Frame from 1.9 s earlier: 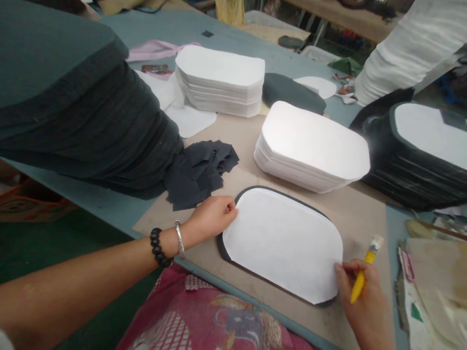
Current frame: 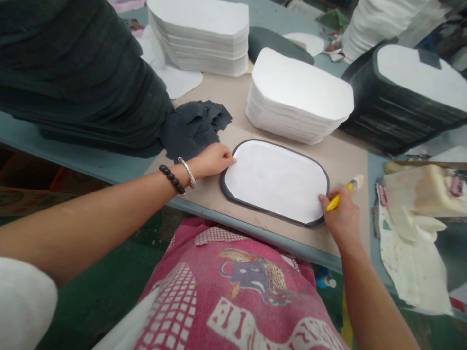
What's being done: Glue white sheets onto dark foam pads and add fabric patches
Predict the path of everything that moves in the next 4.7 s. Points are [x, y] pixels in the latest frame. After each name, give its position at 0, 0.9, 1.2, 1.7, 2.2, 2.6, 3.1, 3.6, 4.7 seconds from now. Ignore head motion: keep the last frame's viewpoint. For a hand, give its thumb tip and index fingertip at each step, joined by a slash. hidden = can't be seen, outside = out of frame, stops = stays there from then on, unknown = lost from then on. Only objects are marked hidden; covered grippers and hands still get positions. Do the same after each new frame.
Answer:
yellow-handled glue brush: [344, 193] [343, 199] [342, 198] [361, 193] [312, 136] [341, 150] [329, 157] [318, 162] [314, 153]
small dark fabric patch: hidden hidden hidden hidden hidden hidden hidden [236, 124] [285, 158]
left hand: [237, 162]/[229, 167] [232, 162]/[225, 168] [232, 163]/[225, 169] [255, 163]/[251, 156] [273, 189]/[281, 172] [275, 188]/[281, 171] [191, 121]/[190, 119] [236, 117]/[236, 123] [276, 153]/[273, 158]
right hand: [323, 196]/[330, 196] [322, 199]/[328, 203] [321, 200]/[330, 205] [342, 192]/[341, 191] [299, 141]/[297, 140] [325, 153]/[324, 154] [320, 163]/[311, 170] [301, 165]/[299, 169] [295, 158]/[300, 156]

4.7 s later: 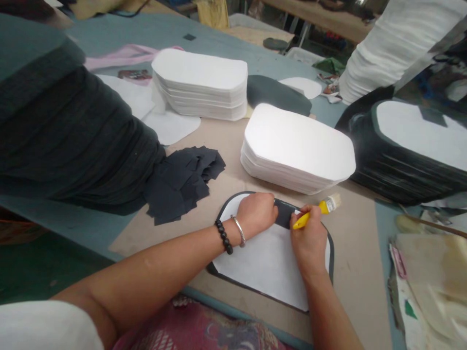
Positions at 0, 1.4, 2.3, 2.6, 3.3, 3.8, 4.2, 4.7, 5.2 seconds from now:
yellow-handled glue brush: [316, 212] [372, 313] [363, 273] [361, 273] [361, 273] [356, 266] [356, 266] [360, 274] [378, 286]
left hand: [273, 207]/[270, 211] [192, 214]/[203, 207] [220, 221]/[213, 227] [219, 222]/[216, 225] [214, 225]/[213, 230] [214, 221]/[212, 229] [214, 222]/[212, 229] [215, 224]/[214, 228] [216, 216]/[211, 218]
right hand: [295, 215]/[300, 212] [330, 302]/[347, 304] [328, 270]/[341, 267] [327, 270]/[339, 266] [325, 268]/[340, 268] [329, 266]/[340, 261] [330, 267]/[341, 261] [328, 270]/[341, 269] [339, 273]/[354, 274]

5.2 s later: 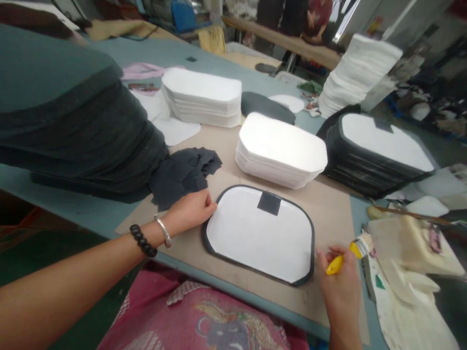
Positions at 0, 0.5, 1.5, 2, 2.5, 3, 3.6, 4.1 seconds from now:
yellow-handled glue brush: [347, 256] [338, 191] [240, 137] [189, 62] [293, 191] [331, 238] [331, 237] outside
dark foam pad: [40, 68] [40, 68] outside [113, 115] [265, 252] [260, 234] [261, 233] [256, 230]
left hand: [213, 205]/[208, 207] [51, 53]/[53, 27] [45, 78]/[43, 81] [186, 210]/[194, 215] [198, 187]/[227, 208] [225, 199]/[219, 204] [223, 198]/[217, 202] [250, 177]/[240, 190]
right hand: [317, 248]/[330, 251] [306, 198]/[320, 198] [209, 147]/[231, 149] [161, 73]/[180, 62] unknown

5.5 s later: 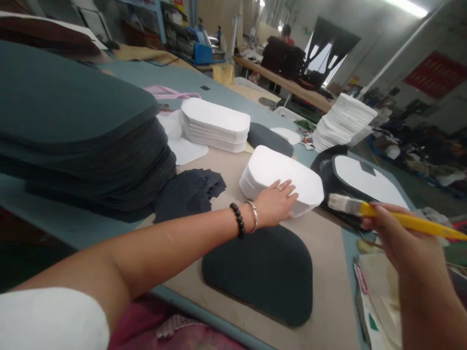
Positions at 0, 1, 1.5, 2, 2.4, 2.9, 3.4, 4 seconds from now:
yellow-handled glue brush: [390, 216] [286, 128] [321, 152] [342, 175] [309, 176] [346, 196] [344, 180] [390, 223]
left hand: [291, 213]/[294, 201] [289, 220]/[294, 197] [290, 218]/[291, 199] [291, 213]/[288, 202] [297, 152]/[287, 169] [288, 184]/[285, 185] [288, 182]/[286, 186] [303, 205]/[304, 190]
right hand: [352, 194]/[351, 191] [275, 129]/[279, 129] [314, 155]/[314, 153] [333, 178]/[333, 180] [294, 177]/[295, 179] [338, 197]/[337, 197] [333, 180]/[331, 183] [376, 213]/[367, 211]

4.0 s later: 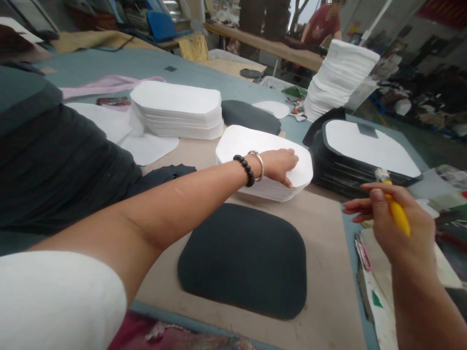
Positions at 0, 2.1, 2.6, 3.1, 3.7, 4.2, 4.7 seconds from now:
yellow-handled glue brush: [393, 200] hidden hidden [336, 250] [333, 272] [328, 264] [324, 264]
white rounded sheet: [264, 156] [305, 81] [311, 149] [314, 170] [254, 263] stops

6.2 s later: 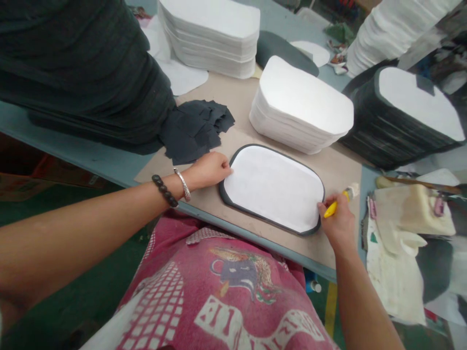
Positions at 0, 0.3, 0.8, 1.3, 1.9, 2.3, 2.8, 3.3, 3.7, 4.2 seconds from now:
yellow-handled glue brush: [340, 200] [338, 203] [336, 202] [336, 202] [344, 201] [347, 204] [354, 190] [311, 154] [337, 165] [321, 176]
left hand: [231, 172]/[225, 177] [228, 171]/[224, 176] [228, 172]/[223, 177] [228, 174]/[221, 177] [227, 171]/[223, 173] [227, 171]/[224, 172] [265, 182]/[272, 173] [268, 190]/[275, 182] [243, 160]/[245, 160] [203, 120]/[196, 112]
right hand: [320, 205]/[327, 204] [320, 204]/[325, 204] [318, 204]/[322, 204] [316, 206]/[321, 204] [318, 205]/[328, 204] [319, 203]/[330, 203] [345, 186]/[340, 176] [301, 157]/[300, 159] [321, 166]/[318, 158] [307, 176]/[301, 175]

